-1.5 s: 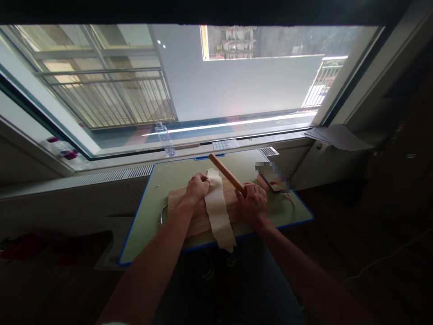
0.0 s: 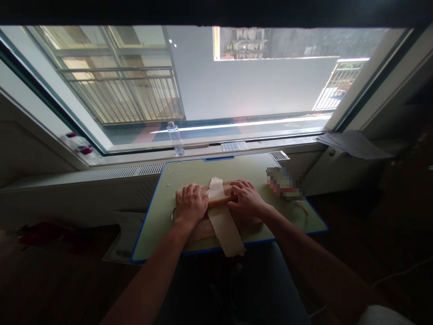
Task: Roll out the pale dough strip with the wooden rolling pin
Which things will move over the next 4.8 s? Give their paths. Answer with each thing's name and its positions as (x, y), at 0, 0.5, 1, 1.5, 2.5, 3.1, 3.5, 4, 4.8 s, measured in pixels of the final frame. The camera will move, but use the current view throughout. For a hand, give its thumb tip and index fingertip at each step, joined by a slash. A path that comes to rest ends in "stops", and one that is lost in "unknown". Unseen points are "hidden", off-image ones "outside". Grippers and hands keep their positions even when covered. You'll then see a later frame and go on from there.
wooden rolling pin: (217, 201) (216, 200) (215, 194) (216, 198) (215, 194) (215, 193) (216, 200) (217, 199) (215, 190)
left hand: (207, 193)/(203, 189) (206, 187)/(203, 181) (206, 178)/(203, 175) (206, 188)/(203, 183) (208, 179)/(205, 176) (207, 178)/(204, 177) (206, 190)/(204, 186) (206, 191)/(204, 187) (207, 175)/(203, 172)
right hand: (228, 202)/(231, 198) (224, 187)/(227, 179) (221, 178)/(226, 173) (224, 188)/(229, 180) (220, 180)/(228, 174) (222, 179)/(229, 173) (226, 190)/(230, 184) (227, 189)/(228, 184) (220, 174)/(227, 169)

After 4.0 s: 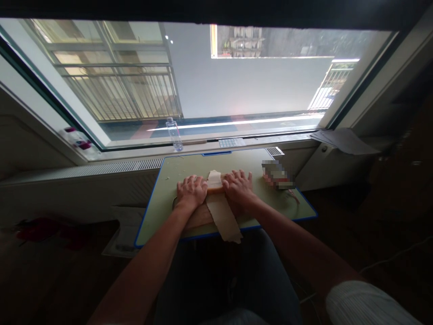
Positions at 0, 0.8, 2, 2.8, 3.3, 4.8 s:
left hand: (205, 182)/(203, 179) (206, 168)/(201, 166) (206, 183)/(202, 180) (208, 171)/(203, 167) (207, 168)/(202, 166) (205, 175)/(204, 172)
right hand: (225, 181)/(226, 176) (218, 167)/(225, 162) (222, 182)/(227, 179) (218, 171)/(226, 166) (218, 169)/(226, 164) (218, 175)/(223, 170)

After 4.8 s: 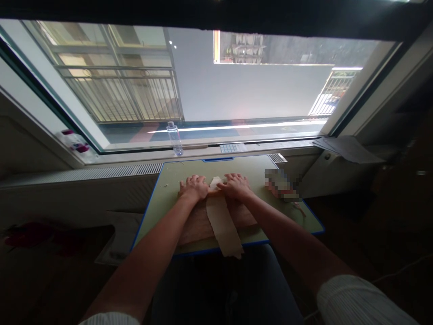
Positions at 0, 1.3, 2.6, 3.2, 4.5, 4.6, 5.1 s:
left hand: (206, 183)/(205, 178) (208, 177)/(204, 175) (208, 187)/(204, 189) (209, 187)/(205, 187) (208, 187)/(204, 188) (209, 187)/(204, 187) (210, 182)/(205, 179)

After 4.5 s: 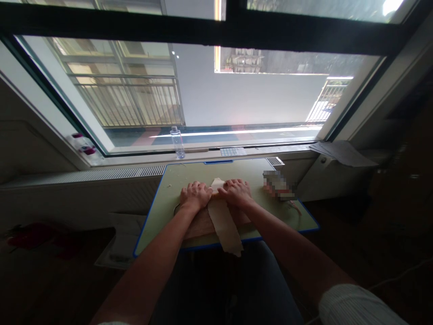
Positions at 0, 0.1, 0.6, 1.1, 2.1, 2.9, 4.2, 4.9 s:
left hand: (209, 188)/(205, 189) (210, 187)/(205, 188) (211, 183)/(206, 181) (210, 179)/(205, 177) (210, 185)/(206, 183) stops
right hand: (220, 189)/(226, 186) (219, 188)/(226, 184) (218, 183)/(224, 178) (218, 178)/(226, 174) (220, 184)/(226, 180) (219, 182)/(226, 178) (222, 185)/(227, 181) (222, 185)/(227, 180)

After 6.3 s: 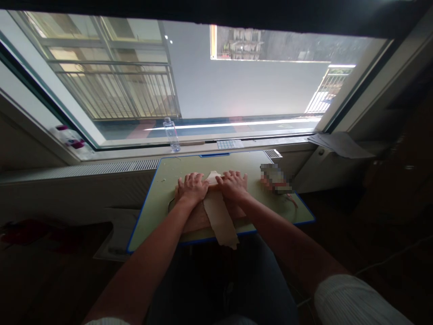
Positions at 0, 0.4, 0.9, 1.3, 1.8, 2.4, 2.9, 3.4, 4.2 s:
left hand: (207, 179)/(204, 176) (207, 171)/(204, 167) (208, 167)/(204, 164) (209, 172)/(204, 169) (208, 182)/(205, 180) (209, 177)/(204, 173) (210, 173)/(205, 170) (210, 189)/(206, 180) (207, 175)/(207, 171)
right hand: (217, 177)/(222, 176) (214, 171)/(221, 168) (213, 166)/(222, 163) (214, 170)/(223, 166) (218, 181)/(224, 179) (217, 176)/(223, 172) (216, 173)/(225, 168) (217, 186)/(226, 181) (216, 175)/(223, 172)

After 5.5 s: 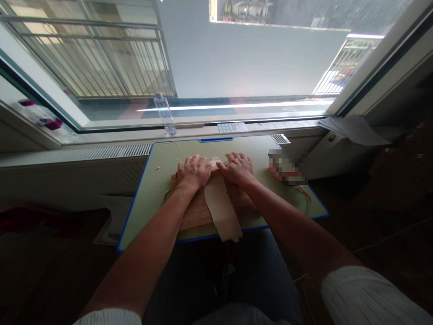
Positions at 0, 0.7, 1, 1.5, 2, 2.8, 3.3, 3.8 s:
wooden rolling pin: (214, 172) (213, 179) (212, 173) (212, 170) (213, 173) (214, 183) (213, 174) (212, 170)
left hand: (209, 163)/(206, 159) (204, 170)/(202, 160) (206, 162)/(202, 154) (205, 155)/(201, 152) (207, 162)/(202, 157) (208, 175)/(204, 170) (208, 163)/(203, 157) (206, 154)/(201, 150)
right hand: (219, 162)/(226, 155) (222, 167)/(222, 158) (213, 159)/(222, 152) (214, 152)/(224, 148) (217, 159)/(226, 153) (221, 173)/(228, 169) (218, 162)/(225, 156) (215, 153)/(224, 149)

